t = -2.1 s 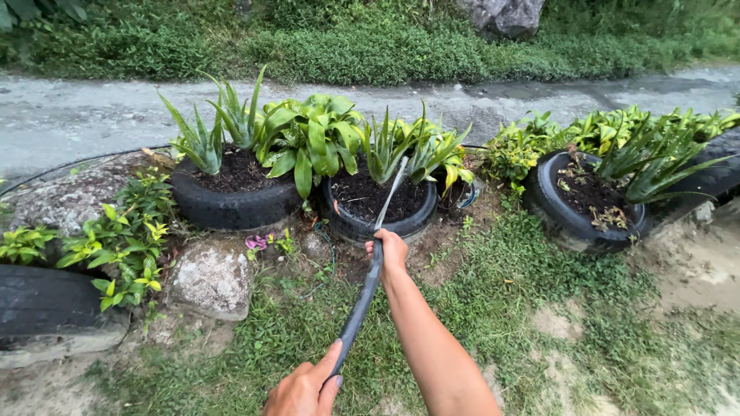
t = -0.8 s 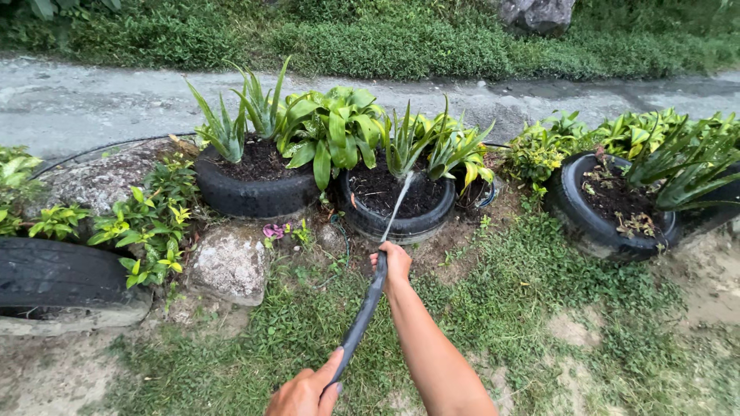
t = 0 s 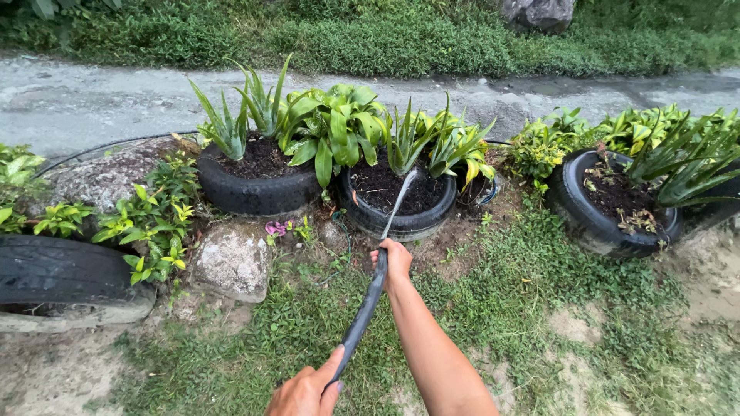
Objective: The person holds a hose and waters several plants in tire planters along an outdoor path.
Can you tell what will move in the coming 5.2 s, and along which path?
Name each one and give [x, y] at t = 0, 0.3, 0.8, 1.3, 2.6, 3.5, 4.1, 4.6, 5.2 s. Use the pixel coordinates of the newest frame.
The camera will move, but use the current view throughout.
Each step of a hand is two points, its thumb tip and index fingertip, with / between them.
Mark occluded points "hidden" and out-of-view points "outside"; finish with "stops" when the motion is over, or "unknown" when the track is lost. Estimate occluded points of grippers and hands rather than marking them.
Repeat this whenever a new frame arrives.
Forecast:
dark gray garden hose: [367, 309] [365, 312] [364, 314] [364, 321] [368, 320] [369, 319] [368, 317] [344, 309] [339, 310]
left hand: [335, 389]/[339, 346] [335, 390]/[339, 348] [337, 393]/[336, 351] [337, 398]/[336, 358] [340, 399]/[341, 356] [341, 397]/[343, 353] [336, 395]/[340, 354] [312, 390]/[316, 349] [307, 392]/[310, 351]
right hand: [383, 243]/[381, 244] [382, 245]/[380, 246] [380, 246]/[378, 248] [379, 252]/[378, 253] [385, 249]/[384, 251] [386, 249]/[385, 251] [383, 247]/[382, 249] [358, 241]/[357, 242] [351, 244]/[351, 244]

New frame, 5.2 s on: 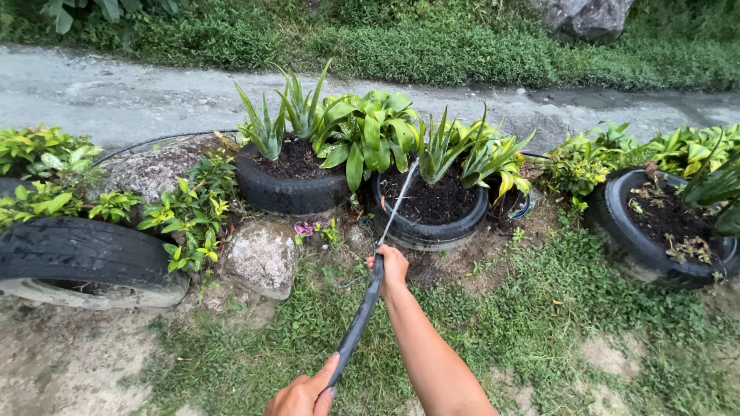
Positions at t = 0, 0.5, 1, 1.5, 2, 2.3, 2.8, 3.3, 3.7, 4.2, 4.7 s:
dark gray garden hose: [363, 314] [364, 315] [362, 317] [360, 321] [364, 325] [369, 329] [374, 332] [367, 331] stops
left hand: [328, 393]/[334, 353] [328, 394]/[334, 353] [327, 396]/[332, 355] [324, 400]/[328, 359] [329, 403]/[331, 364] [333, 407]/[338, 366] [337, 410]/[342, 371] [331, 411]/[337, 373] stops
right hand: [379, 249]/[378, 250] [380, 250]/[380, 250] [379, 253]/[379, 253] [377, 256]/[376, 257] [381, 262]/[380, 264] [387, 267]/[384, 268] [391, 270]/[390, 273] [384, 268]/[382, 270] [377, 268]/[376, 270] stops

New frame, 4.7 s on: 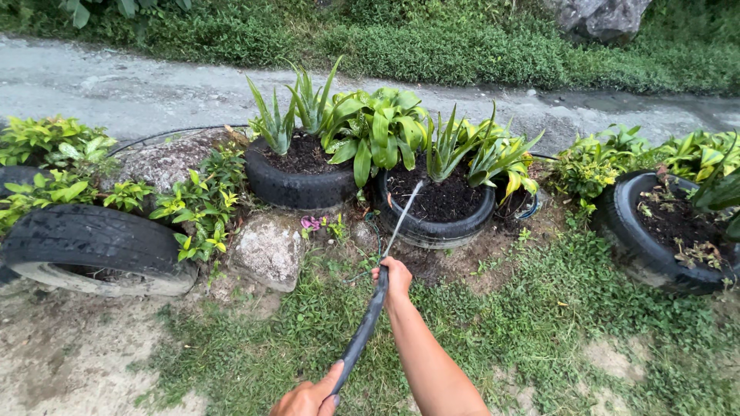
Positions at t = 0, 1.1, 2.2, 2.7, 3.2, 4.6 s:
dark gray garden hose: [368, 324] [367, 320] [368, 315] [369, 314] [371, 317] [391, 323]
left hand: [331, 399]/[337, 360] [335, 398]/[340, 357] [334, 397]/[338, 354] [335, 397]/[339, 354] [336, 398]/[341, 354] [355, 398]/[362, 357]
right hand: [384, 260]/[383, 262] [384, 254]/[383, 256] [385, 247]/[384, 247] [387, 248]/[386, 248] [389, 251]/[388, 251] [411, 257]/[410, 259]

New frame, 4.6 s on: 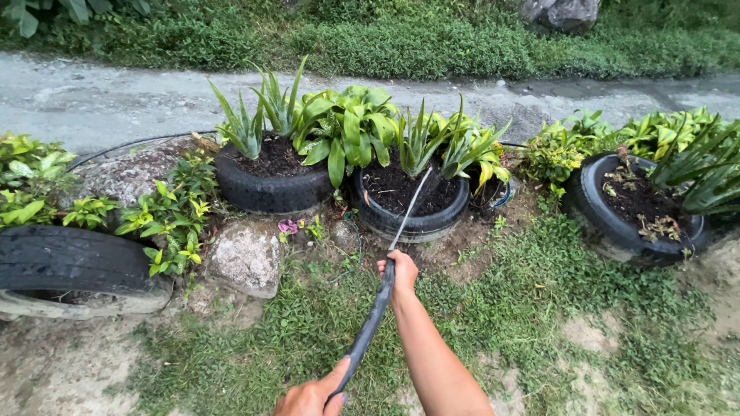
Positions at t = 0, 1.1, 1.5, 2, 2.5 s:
dark gray garden hose: [373, 320] [372, 327] [359, 328] [345, 323] [344, 318]
left hand: [340, 399]/[345, 357] [335, 406]/[341, 366] [326, 406]/[333, 364] [315, 404]/[318, 361] [318, 398]/[319, 355]
right hand: [392, 253]/[390, 255] [389, 263]/[387, 265] [376, 264]/[374, 265] [359, 258]/[357, 260] [356, 254]/[354, 255]

